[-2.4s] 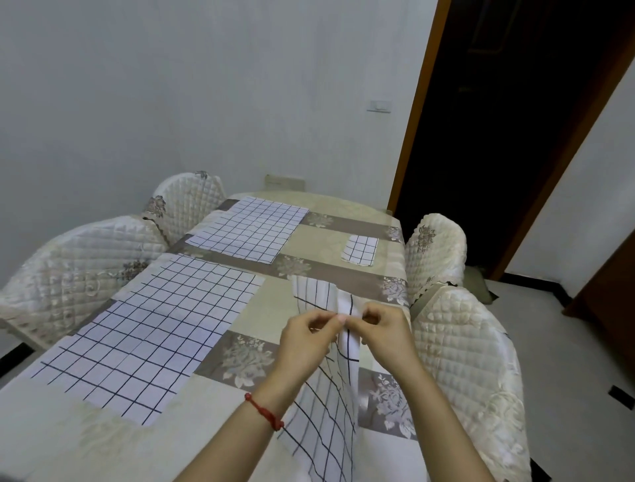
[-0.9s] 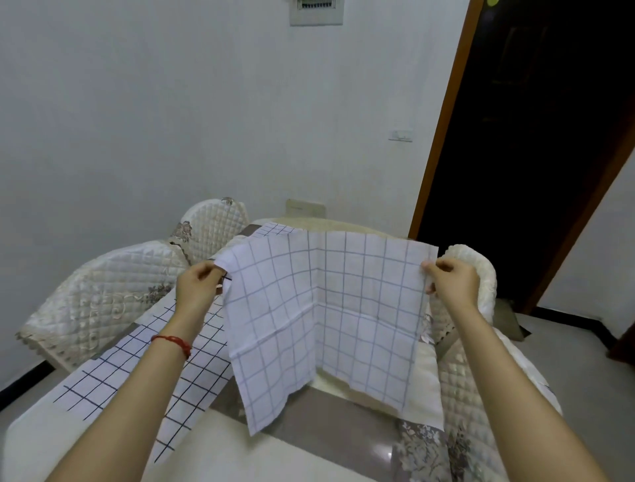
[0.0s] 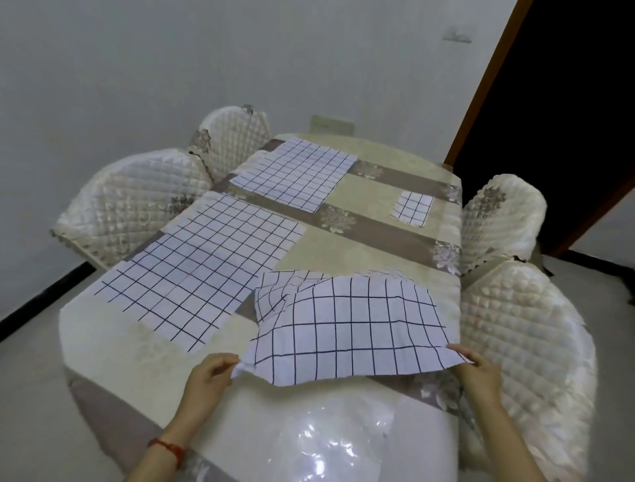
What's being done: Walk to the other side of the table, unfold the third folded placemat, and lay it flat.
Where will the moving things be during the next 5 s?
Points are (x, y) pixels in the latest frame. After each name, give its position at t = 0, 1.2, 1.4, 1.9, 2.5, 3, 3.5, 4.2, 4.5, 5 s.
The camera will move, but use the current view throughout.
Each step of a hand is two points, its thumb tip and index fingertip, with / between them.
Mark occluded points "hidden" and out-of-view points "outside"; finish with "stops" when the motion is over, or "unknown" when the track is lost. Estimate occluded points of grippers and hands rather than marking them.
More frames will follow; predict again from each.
white grid-pattern placemat: (347, 323) (341, 345) (342, 349) (348, 337) (351, 327) (344, 323) (339, 317) stops
left hand: (236, 369)/(240, 367) (263, 414)/(268, 420) (274, 433)/(277, 439) (318, 426)/(318, 434) (341, 422)/(340, 427) (334, 418)/(333, 424) (346, 320)/(328, 311) (330, 301)/(309, 293) (299, 318)/(274, 315) (350, 323)/(320, 324)
right hand: (449, 364)/(444, 347) (440, 314)/(437, 314) (434, 298)/(432, 299) (423, 273)/(420, 275) (410, 261)/(407, 264) (405, 259)/(403, 262) (352, 314)/(329, 304) (344, 299)/(326, 287) (345, 299)/(326, 287) (371, 269)/(368, 254)

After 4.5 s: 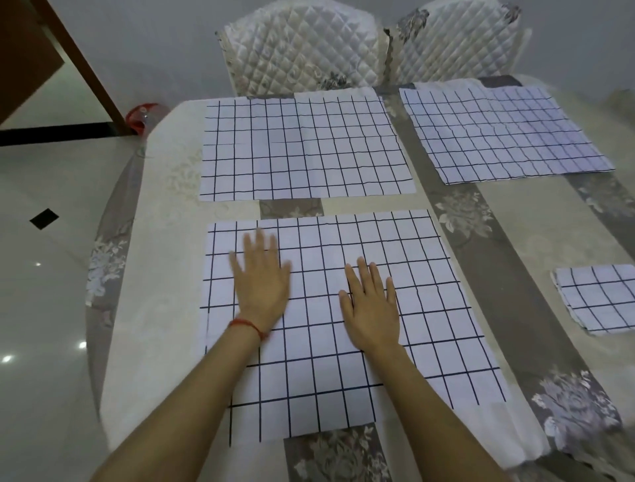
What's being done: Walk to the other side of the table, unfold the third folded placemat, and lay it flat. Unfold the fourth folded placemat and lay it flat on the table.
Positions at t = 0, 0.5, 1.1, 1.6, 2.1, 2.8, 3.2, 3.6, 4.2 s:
white grid-pattern placemat: (598, 298) (598, 298) (598, 298) (598, 298) (603, 299) outside outside outside outside
left hand: (286, 257)/(270, 232) (321, 316)/(303, 285) (327, 325)/(305, 284) (497, 356)/(475, 330) (594, 288)/(573, 263) (604, 298)/(607, 298) outside outside outside
right hand: (346, 291)/(349, 261) (425, 299)/(446, 282) (439, 349)/(450, 314) outside outside outside outside outside outside

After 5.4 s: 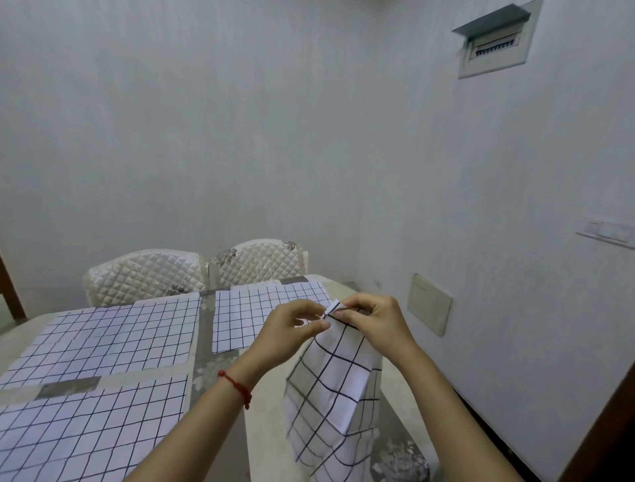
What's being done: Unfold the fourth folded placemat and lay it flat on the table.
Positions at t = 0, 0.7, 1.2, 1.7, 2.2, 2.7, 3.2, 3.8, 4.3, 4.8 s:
white grid-pattern placemat: (335, 393) (297, 354) (346, 382) (321, 390) (310, 352) (298, 304) (298, 360) (297, 397) (300, 401) (295, 408)
left hand: (330, 321)/(331, 316) (270, 278)/(272, 274) (323, 308)/(326, 334) (297, 329)/(300, 337) (237, 311)/(234, 321) (223, 276)/(222, 275) (234, 404)/(236, 408) (260, 461)/(243, 481) (235, 431)/(218, 432) (217, 438)/(209, 448)
right hand: (333, 310)/(332, 309) (355, 314)/(357, 321) (322, 324)/(330, 329) (331, 336)/(330, 336) (360, 293)/(358, 294) (375, 274)/(375, 273) (389, 380)/(384, 374) (385, 410)/(378, 410) (376, 400)/(385, 392) (376, 401)/(379, 409)

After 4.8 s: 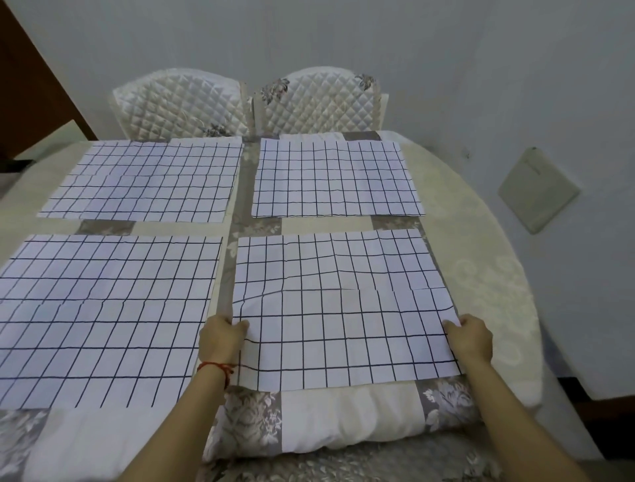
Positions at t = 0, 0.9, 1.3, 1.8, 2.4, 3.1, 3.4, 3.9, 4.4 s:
left hand: (247, 320)/(235, 332) (330, 308)/(331, 289) (309, 291)/(283, 277) (350, 297)/(342, 271) (356, 303)/(342, 272) (302, 312)/(289, 287) (295, 353)/(289, 330) outside outside
right hand: (446, 320)/(448, 331) (351, 300)/(356, 279) (351, 308)/(361, 283) (353, 290)/(355, 272) (359, 299)/(361, 279) (362, 307)/(372, 285) (350, 352)/(350, 328) outside outside

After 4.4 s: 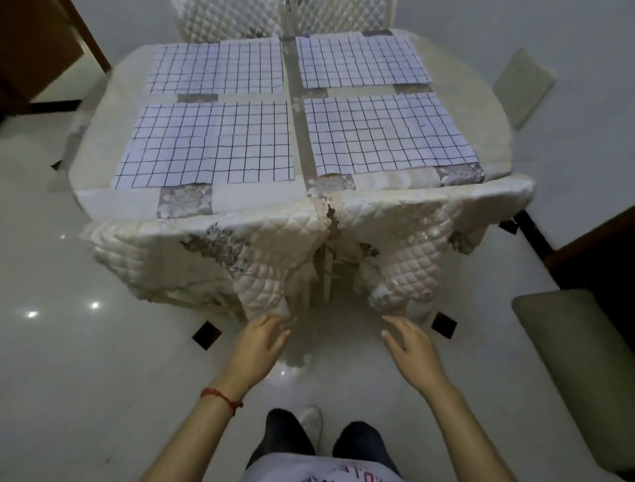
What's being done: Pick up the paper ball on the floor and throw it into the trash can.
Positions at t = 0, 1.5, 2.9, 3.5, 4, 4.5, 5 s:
crumpled white paper ball: hidden (354, 290) (354, 290) (354, 290) (358, 310) (364, 340) (453, 380)
left hand: (292, 329)/(289, 319) outside (317, 350)/(316, 349) (315, 343)/(314, 340) (316, 354)/(315, 352) (327, 357)/(326, 355) (352, 363)/(350, 359)
right hand: (382, 330)/(381, 314) outside (355, 328)/(354, 326) (351, 298)/(351, 288) (347, 330)/(344, 329) (369, 347)/(363, 347) (444, 386)/(440, 382)

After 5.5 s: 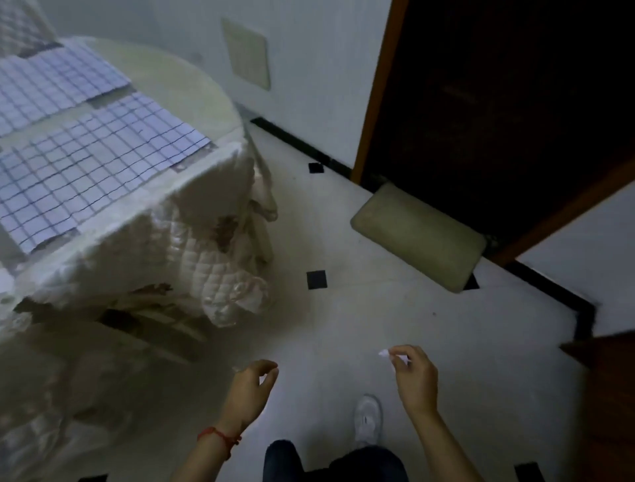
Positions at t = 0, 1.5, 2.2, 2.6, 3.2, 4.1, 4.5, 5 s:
crumpled white paper ball: (389, 355) (393, 97) (301, 42) (263, 17) (199, 5) (209, 115) (216, 131) (201, 110)
crumpled white paper ball: hidden (204, 163) (204, 163) (204, 163) (204, 163) (204, 163) (203, 162) (198, 139)
left hand: (276, 366)/(278, 362) (319, 115)/(316, 124) (258, 77)/(261, 84) (212, 35)/(212, 44) (189, 50)/(192, 59) (201, 145)/(198, 151) (206, 161)/(202, 164) (201, 137)/(200, 139)
right hand: (393, 356)/(384, 355) (394, 116)/(390, 117) (306, 60)/(304, 63) (272, 38)/(269, 36) (208, 26)/(206, 28) (217, 124)/(216, 124) (224, 138)/(223, 138) (210, 119)/(208, 118)

